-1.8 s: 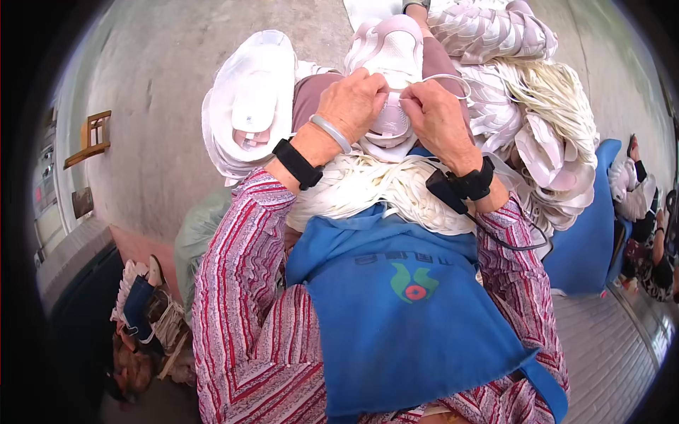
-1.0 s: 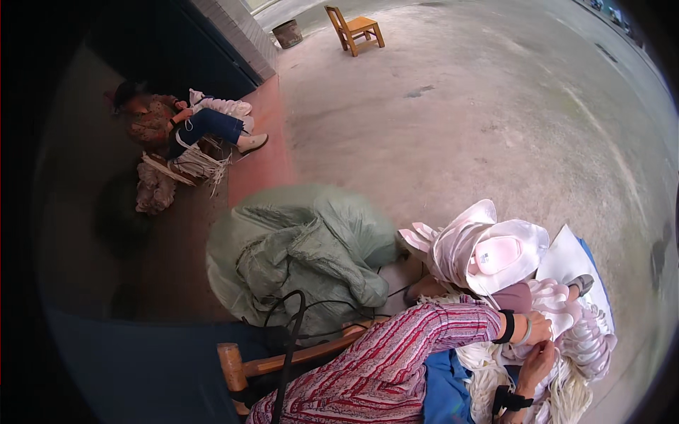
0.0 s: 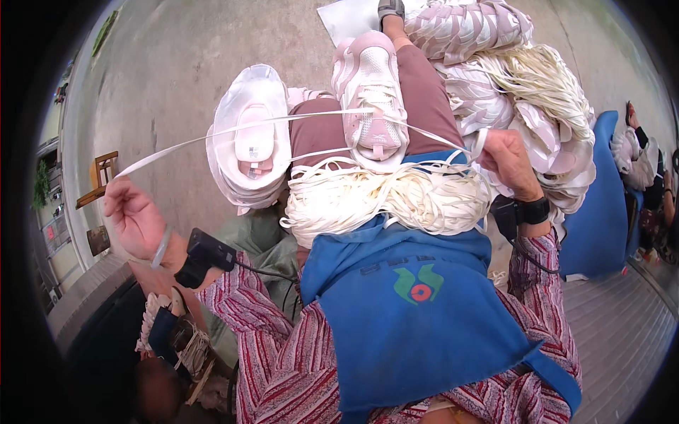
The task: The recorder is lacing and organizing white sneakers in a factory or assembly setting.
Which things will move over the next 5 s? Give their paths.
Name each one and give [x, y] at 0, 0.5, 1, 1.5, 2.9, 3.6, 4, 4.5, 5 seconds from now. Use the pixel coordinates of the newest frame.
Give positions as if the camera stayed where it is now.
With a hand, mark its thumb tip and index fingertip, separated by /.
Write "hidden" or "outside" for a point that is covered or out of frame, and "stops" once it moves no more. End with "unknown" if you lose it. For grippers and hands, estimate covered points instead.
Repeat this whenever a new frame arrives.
left hand: [109, 207]/[109, 211] [162, 143]/[169, 151] [367, 106]/[362, 101] [352, 103]/[354, 104] [346, 102]/[342, 101] [368, 111]/[348, 114] [361, 124]/[347, 125] [343, 122]/[332, 126] [354, 119]/[347, 116]
right hand: [485, 134]/[487, 162] [447, 99]/[447, 91] [400, 113]/[400, 105] [412, 103]/[410, 100] [399, 110]/[401, 105] [403, 101]/[405, 95] [406, 103]/[414, 115] [416, 103]/[417, 104] [403, 132]/[410, 126]

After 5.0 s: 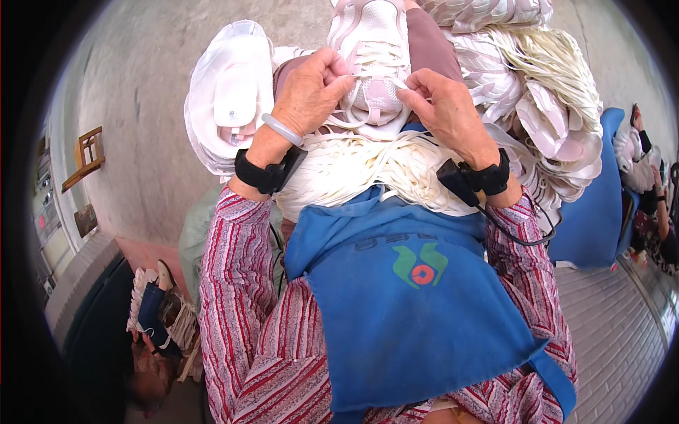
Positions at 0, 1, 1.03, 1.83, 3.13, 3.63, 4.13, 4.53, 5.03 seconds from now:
white flat shoelace: [377, 64] [388, 61] [388, 62] [385, 64] [370, 67] [363, 64] [380, 60] [379, 56] [385, 59]
left hand: [350, 79]/[341, 76] [365, 75]/[368, 63] [365, 76]/[367, 65] [367, 74]/[365, 70] [294, 92]/[284, 95] [250, 67]/[242, 66] [368, 55]/[350, 62] [368, 48]/[352, 55] [367, 51]/[346, 65]
right hand: [405, 96]/[414, 91] [413, 68]/[415, 60] [411, 68]/[413, 60] [402, 84]/[412, 86] [403, 77]/[402, 66] [397, 76]/[394, 56] [397, 72]/[399, 60] [396, 66]/[402, 60] [415, 71]/[414, 59]

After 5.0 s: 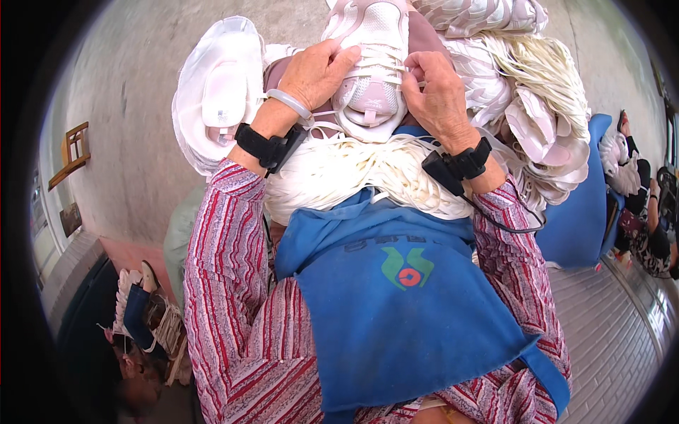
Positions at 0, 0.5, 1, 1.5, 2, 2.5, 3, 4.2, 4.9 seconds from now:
white flat shoelace: [379, 61] [381, 62] [378, 57] [371, 64] [369, 69] [361, 74] [370, 67] stops
left hand: [361, 52]/[338, 66] [369, 51]/[342, 64] [364, 43]/[339, 52] [292, 105]/[273, 111] [158, 125]/[158, 152] [100, 155]/[105, 161] [319, 87]/[322, 90] [340, 68]/[333, 69] [342, 69]/[335, 70]
right hand: [409, 75]/[408, 63] [404, 77]/[405, 66] [403, 80]/[403, 64] [410, 90]/[413, 86] [440, 86]/[443, 76] [560, 80]/[549, 60] [458, 101]/[449, 100] [408, 82]/[411, 87] [402, 96]/[407, 89]

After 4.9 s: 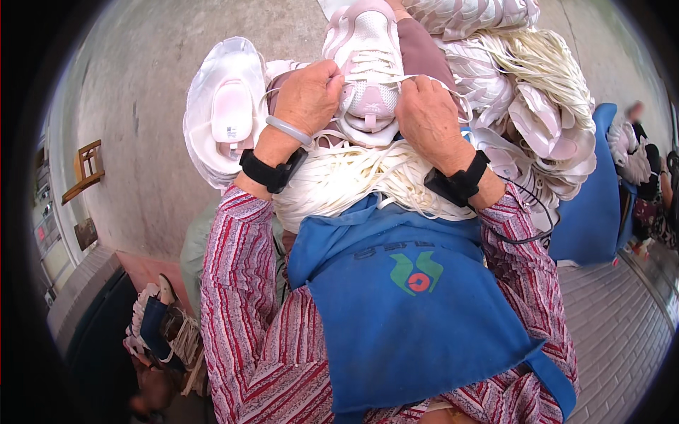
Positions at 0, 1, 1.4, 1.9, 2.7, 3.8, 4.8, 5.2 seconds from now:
left hand: [340, 79]/[335, 81] [342, 79]/[335, 79] [343, 78]/[336, 80] [342, 98]/[338, 66] [366, 97]/[368, 120] [369, 128]/[364, 123] [373, 103]/[397, 116] [302, 111]/[313, 122]
right hand: [401, 102]/[406, 94] [363, 120]/[369, 113] [361, 97]/[363, 91] [354, 86]/[350, 80] [404, 142]/[401, 138] [391, 146]/[391, 144] [360, 163]/[362, 170] [436, 134]/[431, 134]

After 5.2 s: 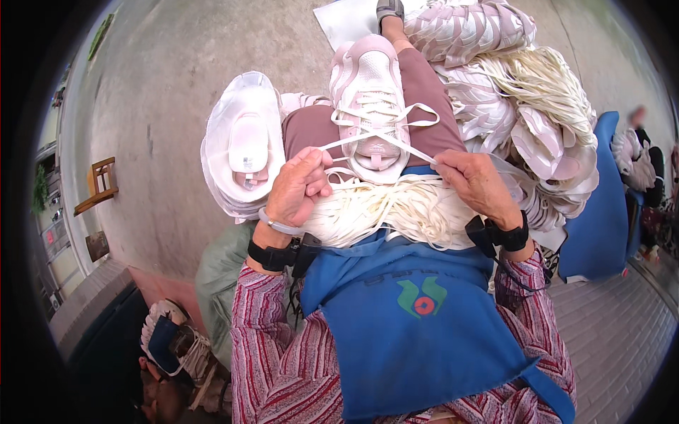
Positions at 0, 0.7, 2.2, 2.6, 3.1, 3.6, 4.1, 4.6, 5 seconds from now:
left hand: [315, 151]/[326, 161] [279, 171]/[286, 186] [324, 161]/[325, 152] [348, 145]/[346, 138] [347, 148]/[337, 157] [342, 124]/[332, 121] [343, 141]/[340, 138] [342, 132]/[340, 130] [341, 127]/[337, 127]
right hand: [440, 169]/[435, 169] [457, 139]/[447, 142] [446, 165]/[444, 160] [420, 143]/[421, 138] [423, 137]/[423, 133] [420, 136]/[420, 133] [407, 138]/[411, 131] [410, 147]/[419, 136] [411, 147]/[412, 137]

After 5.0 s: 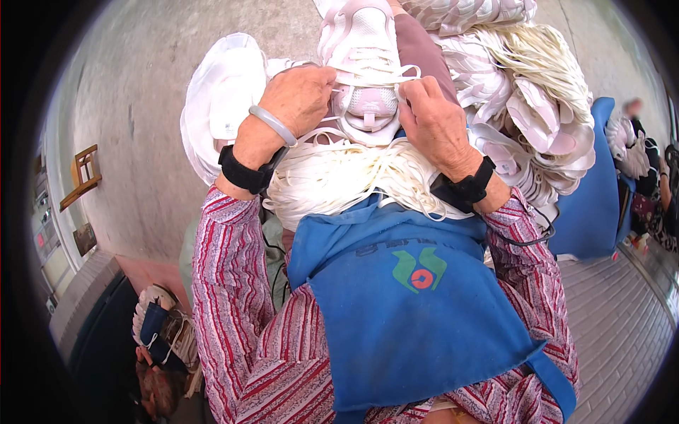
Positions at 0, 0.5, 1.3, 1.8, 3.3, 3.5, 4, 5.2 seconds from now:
pink and white sneaker upper: [366, 70] [364, 70] [364, 53] [364, 58] [365, 63] [361, 65] [372, 63] hidden
white flat shoelace: [369, 74] [366, 72] [377, 67] [373, 65] [366, 70] [359, 71] [349, 63] hidden
left hand: [328, 85]/[324, 86] [334, 85]/[330, 86] [345, 84]/[337, 84] [336, 92]/[331, 92] [365, 127]/[360, 114] [373, 132]/[366, 116] [391, 116]/[384, 113] [336, 44]/[322, 48]
right hand: [406, 107]/[406, 96] [394, 110]/[396, 104] [361, 96]/[365, 91] [350, 92]/[351, 87] [411, 54]/[422, 41] [387, 40]/[401, 35] [392, 76]/[383, 58] [365, 93]/[372, 65]

